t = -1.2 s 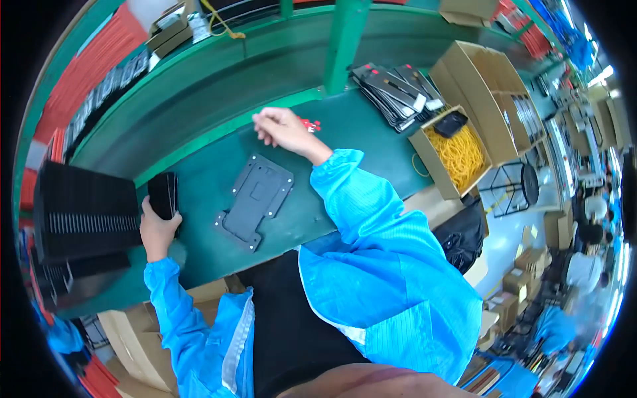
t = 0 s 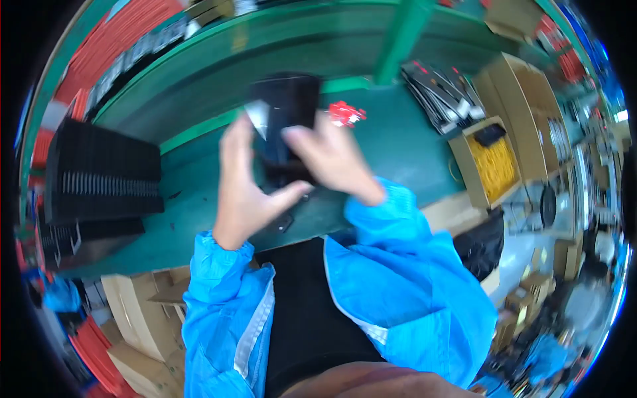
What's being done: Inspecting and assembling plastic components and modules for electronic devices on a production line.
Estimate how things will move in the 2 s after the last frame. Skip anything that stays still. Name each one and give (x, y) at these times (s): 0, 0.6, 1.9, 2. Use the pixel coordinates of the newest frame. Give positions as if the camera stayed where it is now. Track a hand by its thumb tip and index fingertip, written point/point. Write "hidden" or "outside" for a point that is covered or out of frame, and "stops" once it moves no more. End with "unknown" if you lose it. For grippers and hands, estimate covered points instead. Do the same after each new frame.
stack of black phone panels: (286, 124) (409, 127) (408, 120) (408, 120)
dark grey plastic jig: (284, 207) (234, 200) (218, 159) (217, 157)
left hand: (295, 182)/(247, 120) (274, 212)/(236, 178) (242, 183)/(206, 147) (238, 179)/(205, 143)
right hand: (291, 136)/(292, 125) (413, 115)/(421, 113) (328, 178)/(322, 160) (328, 179)/(322, 162)

